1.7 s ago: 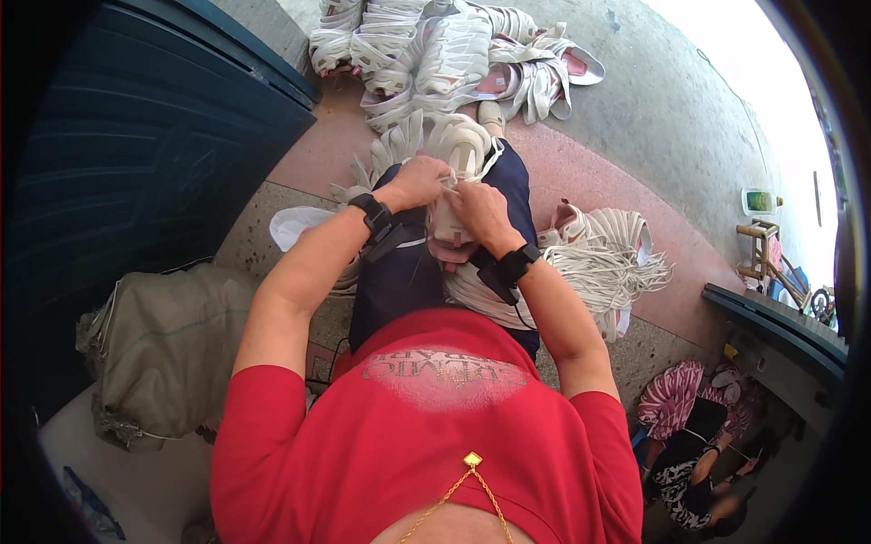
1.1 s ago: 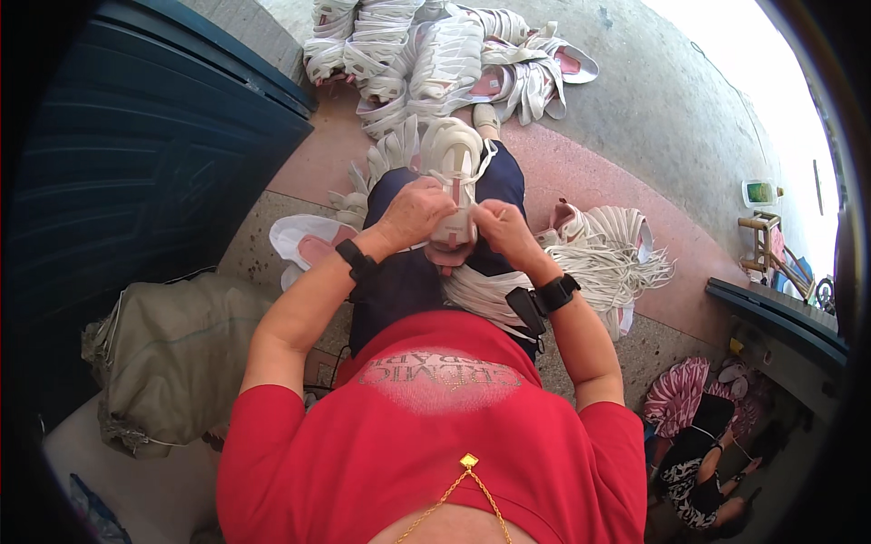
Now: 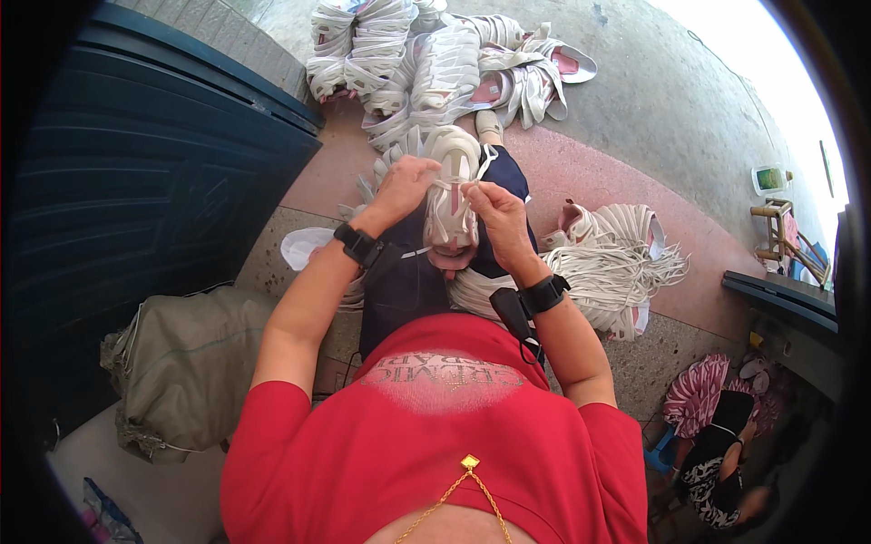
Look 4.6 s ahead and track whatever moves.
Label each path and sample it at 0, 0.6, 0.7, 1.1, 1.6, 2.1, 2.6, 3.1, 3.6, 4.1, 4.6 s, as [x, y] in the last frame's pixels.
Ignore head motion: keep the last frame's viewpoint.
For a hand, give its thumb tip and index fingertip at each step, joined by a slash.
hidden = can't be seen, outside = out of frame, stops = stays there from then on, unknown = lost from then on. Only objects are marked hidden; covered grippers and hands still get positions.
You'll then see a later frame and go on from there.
flat white shoelace: [456, 185] [601, 151] [596, 143] [615, 110] [620, 127] [460, 181] [452, 196] [455, 187] [453, 187] [457, 189] [462, 190]
left hand: [440, 181]/[440, 171] [444, 179]/[448, 172] [448, 176]/[451, 169] [473, 177]/[479, 165] [481, 180]/[483, 175] [333, 72]/[332, 96] [245, 169]/[248, 175] [432, 193]/[434, 193] [429, 188]/[426, 190] [436, 203]/[432, 195] [451, 203]/[447, 192]

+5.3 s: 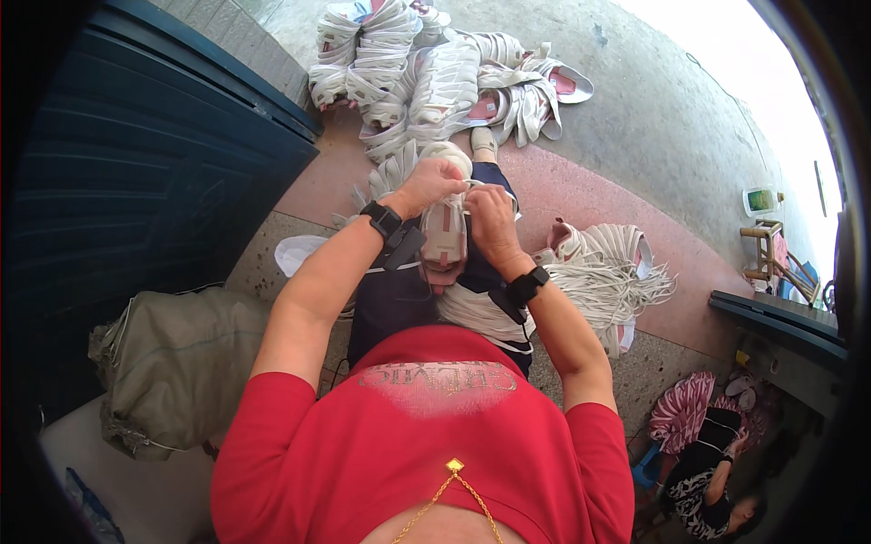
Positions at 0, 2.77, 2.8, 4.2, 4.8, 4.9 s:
flat white shoelace: [467, 188] [444, 206] [445, 207] [442, 206] [469, 211] [472, 211]
left hand: [467, 189]/[461, 183] [423, 211]/[427, 217] [423, 213]/[427, 218] [425, 217]/[415, 216] [459, 210]/[455, 206] [462, 211]/[460, 206]
right hand: [472, 200]/[475, 200] [471, 225]/[471, 225] stops

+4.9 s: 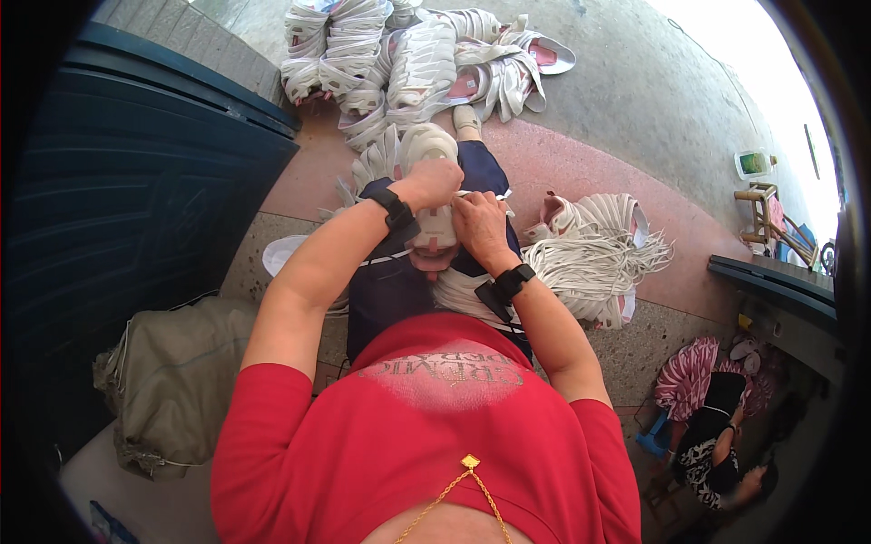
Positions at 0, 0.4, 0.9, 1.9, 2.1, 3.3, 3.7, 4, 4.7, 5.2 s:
flat white shoelace: [463, 193] [467, 177] [593, 190] [569, 148] [548, 130] [430, 189] [432, 193] [431, 191] [459, 192] [523, 188]
left hand: [453, 194]/[450, 189] [455, 177]/[450, 164] [438, 190]/[439, 183] [437, 194]/[442, 184] [431, 161]/[439, 167] [398, 208]/[399, 211] [404, 205]/[403, 207] [409, 205]/[398, 200] [440, 204]/[436, 200] [456, 203]/[453, 193]
right hand: [457, 211]/[455, 206] [455, 207]/[453, 201] [812, 149]/[806, 163] unknown

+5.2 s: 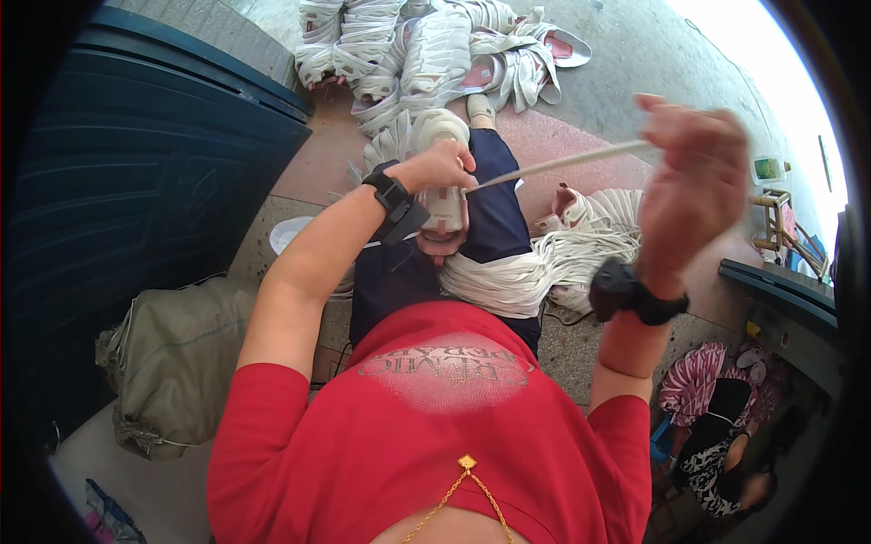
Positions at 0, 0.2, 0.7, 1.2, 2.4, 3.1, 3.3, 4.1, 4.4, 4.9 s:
flat white shoelace: [538, 167] [575, 178] [471, 187] [562, 162] [574, 148] [536, 166] [505, 180] [560, 123] [510, 174] [545, 109]
left hand: [470, 185]/[468, 175] [452, 168]/[457, 154] [423, 169]/[424, 153] [434, 171]/[436, 157] [416, 179]/[427, 174] [461, 190]/[461, 185] [463, 189]/[460, 188] [453, 186]/[458, 183] [461, 185]/[455, 181] [469, 197]/[468, 187]
right hand: [687, 112]/[674, 117] [812, 170]/[803, 189] [432, 200]/[440, 199] [809, 164]/[806, 205] unknown

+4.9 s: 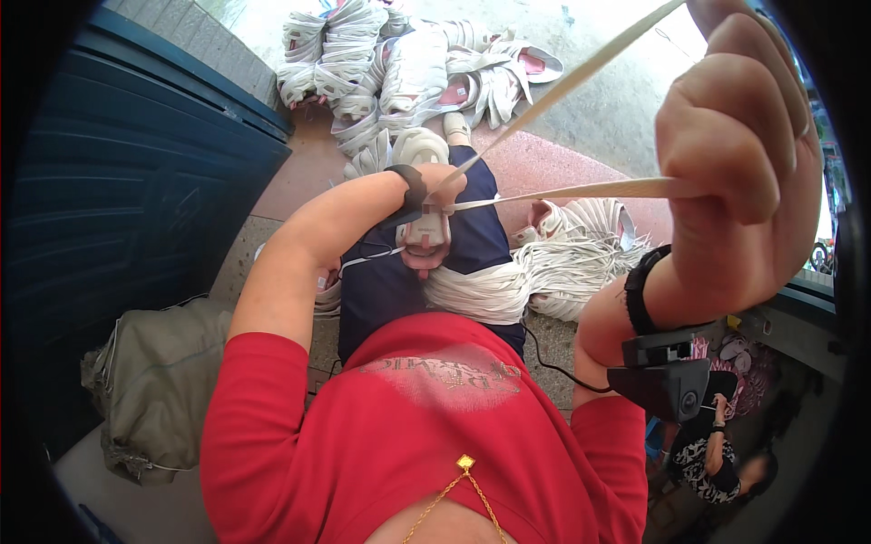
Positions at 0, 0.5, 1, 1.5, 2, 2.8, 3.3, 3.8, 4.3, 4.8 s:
flat white shoelace: [517, 126] [538, 149] [387, 195] [412, 194] [420, 192] [428, 196] [427, 195] [423, 191] [424, 188] [413, 183]
left hand: [446, 212]/[445, 202] [422, 207]/[423, 215] [156, 73]/[159, 88] [384, 191]/[389, 192] [417, 216]/[410, 209] [417, 213]/[415, 206] [404, 204]/[407, 192] [410, 209]/[413, 209] [422, 207]/[416, 207] [427, 206]/[427, 199]
right hand: [749, 22]/[774, 83] [758, 100]/[766, 131] [470, 206]/[465, 202] [434, 209]/[439, 211] [423, 208]/[430, 201] [447, 213]/[447, 199] [448, 216]/[451, 204] [435, 198]/[433, 200] [428, 203]/[425, 199] [413, 168]/[415, 165]

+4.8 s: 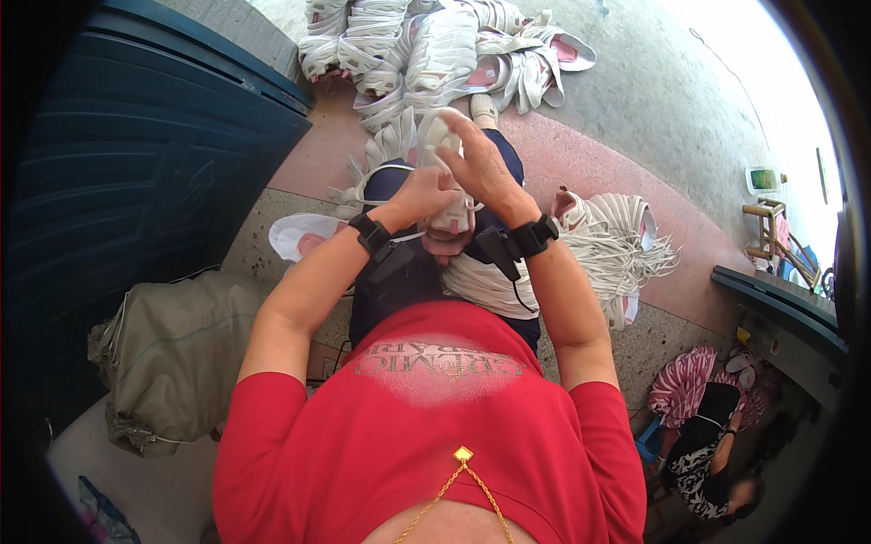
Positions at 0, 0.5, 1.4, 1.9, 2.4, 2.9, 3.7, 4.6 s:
flat white shoelace: [438, 167] [457, 170] [449, 188] [443, 192] [445, 189] [440, 189] [422, 191] [447, 178]
left hand: [451, 193]/[451, 185] [446, 180]/[449, 179] [340, 133]/[347, 134] [374, 160]/[377, 165] [413, 196]/[414, 180] [423, 193]/[416, 192] [298, 123]/[302, 132] [416, 197]/[413, 198]
right hand: [440, 153]/[442, 150] [471, 202]/[475, 194] [552, 207]/[539, 205] [492, 199]/[492, 181] [470, 198]/[466, 184] [462, 198]/[459, 186] [484, 205]/[482, 204] [474, 205]/[473, 201]

